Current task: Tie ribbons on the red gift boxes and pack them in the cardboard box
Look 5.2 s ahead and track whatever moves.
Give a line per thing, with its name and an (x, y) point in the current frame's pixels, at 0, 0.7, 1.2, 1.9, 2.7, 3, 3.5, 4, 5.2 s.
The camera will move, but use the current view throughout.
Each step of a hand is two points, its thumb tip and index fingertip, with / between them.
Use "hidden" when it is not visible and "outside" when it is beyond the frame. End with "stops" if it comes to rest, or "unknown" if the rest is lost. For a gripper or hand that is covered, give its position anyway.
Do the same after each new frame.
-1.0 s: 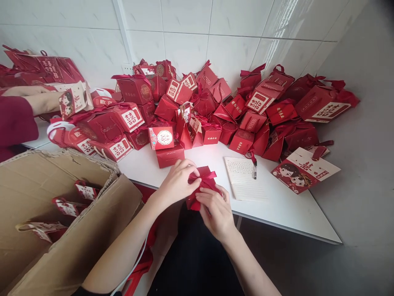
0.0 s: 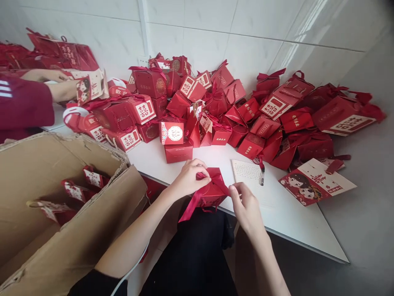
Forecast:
red gift box with satin ribbon: (209, 189) (207, 188) (207, 190) (199, 194) (199, 189) (200, 190) (200, 190) (198, 189) (196, 189)
left hand: (209, 179)/(208, 181) (207, 180)/(206, 183) (194, 193)/(184, 200) (197, 113)/(210, 109) (197, 178)/(197, 178) (195, 175)/(195, 177) (197, 174)/(197, 176) (191, 161)/(190, 159) (169, 155)/(168, 163)
right hand: (226, 188)/(228, 194) (263, 178)/(270, 193) (267, 135)/(262, 143) (253, 112)/(223, 122) (205, 176)/(202, 180) (209, 176)/(207, 177) (208, 176)/(207, 179) (209, 178)/(213, 179) (206, 176)/(210, 180)

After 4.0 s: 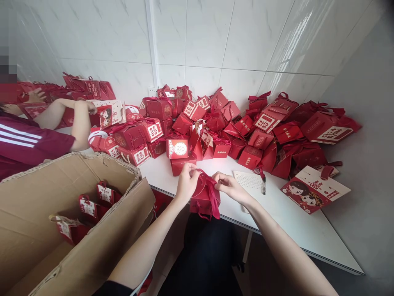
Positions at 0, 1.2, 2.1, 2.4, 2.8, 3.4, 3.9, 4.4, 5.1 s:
left hand: (197, 171)/(196, 169) (178, 167)/(177, 173) (183, 169)/(185, 171) (180, 167)/(183, 170) (172, 158)/(174, 163) (159, 143)/(164, 148) (179, 166)/(179, 172) (187, 186)/(180, 191) (177, 176)/(170, 182)
right hand: (214, 186)/(217, 187) (211, 183)/(215, 188) (266, 158)/(262, 162) (278, 164)/(277, 165) (272, 175)/(266, 176) (244, 151)/(240, 155) (232, 153)/(231, 164) (237, 154)/(235, 163) (239, 151)/(238, 158)

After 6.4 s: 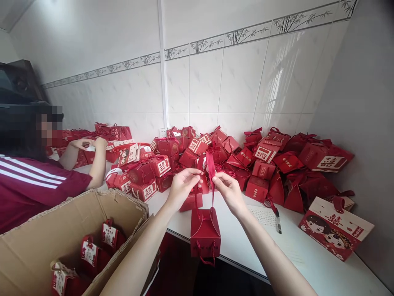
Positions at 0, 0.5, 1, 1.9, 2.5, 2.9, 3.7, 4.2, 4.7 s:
left hand: (200, 176)/(201, 173) (207, 176)/(205, 178) (201, 170)/(200, 173) (210, 180)/(210, 182) (202, 178)/(202, 179) (187, 185)/(185, 188) (166, 217)/(165, 220) (188, 222)/(187, 215) (191, 220)/(189, 226)
right hand: (212, 178)/(211, 182) (210, 172)/(209, 174) (208, 185)/(205, 186) (208, 186)/(209, 182) (213, 174)/(213, 169) (227, 179)/(236, 172) (259, 213)/(265, 210) (229, 213)/(229, 216) (221, 215)/(223, 225)

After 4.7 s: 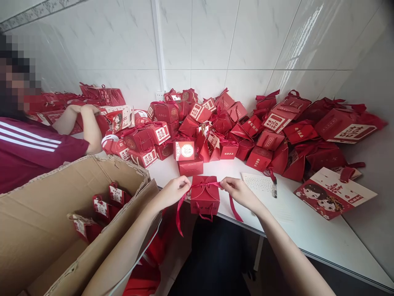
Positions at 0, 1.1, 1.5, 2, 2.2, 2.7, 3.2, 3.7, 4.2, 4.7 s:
left hand: (191, 185)/(189, 191) (192, 190)/(190, 195) (193, 188)/(185, 194) (191, 189)/(187, 196) (191, 189)/(184, 196) (191, 188)/(189, 190) (190, 188)/(192, 188) (197, 183)/(196, 185) (197, 176)/(196, 181) (199, 172)/(207, 178)
right hand: (221, 182)/(222, 190) (223, 186)/(225, 193) (223, 187)/(225, 192) (225, 187)/(228, 195) (227, 188)/(232, 195) (226, 182)/(224, 185) (208, 177)/(206, 179) (207, 180)/(199, 178) (206, 181)/(204, 176) (206, 181)/(203, 177)

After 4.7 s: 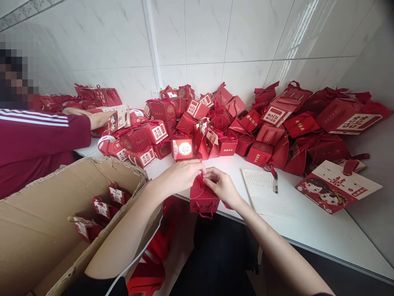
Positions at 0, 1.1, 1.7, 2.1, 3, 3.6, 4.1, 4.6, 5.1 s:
left hand: (196, 172)/(205, 177) (201, 175)/(200, 176) (203, 182)/(202, 184) (201, 180)/(201, 181) (203, 180)/(203, 183) (203, 178)/(202, 183) (201, 178)/(200, 183) (194, 184)/(195, 188) (193, 188)/(194, 191)
right hand: (204, 181)/(201, 177) (203, 180)/(210, 181) (204, 180)/(209, 181) (205, 180)/(209, 180) (208, 180)/(208, 182) (213, 185)/(208, 187) (210, 186)/(207, 189) (217, 189)/(211, 191) (224, 188)/(217, 192)

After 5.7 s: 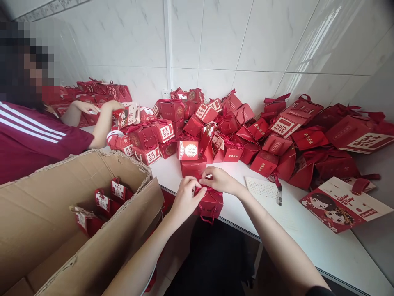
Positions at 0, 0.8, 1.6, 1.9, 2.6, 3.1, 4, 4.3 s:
left hand: (204, 188)/(200, 192) (206, 190)/(211, 186) (206, 189)/(212, 181) (207, 189)/(211, 180) (203, 185)/(199, 188) (200, 181)/(196, 190) (201, 181)/(198, 186) (204, 179)/(205, 181)
right hand: (200, 179)/(203, 183) (220, 175)/(225, 183) (213, 192)/(215, 191) (216, 188)/(219, 193) (214, 190)/(223, 196) (218, 188)/(224, 194) (223, 178)/(226, 186) (217, 174)/(220, 179)

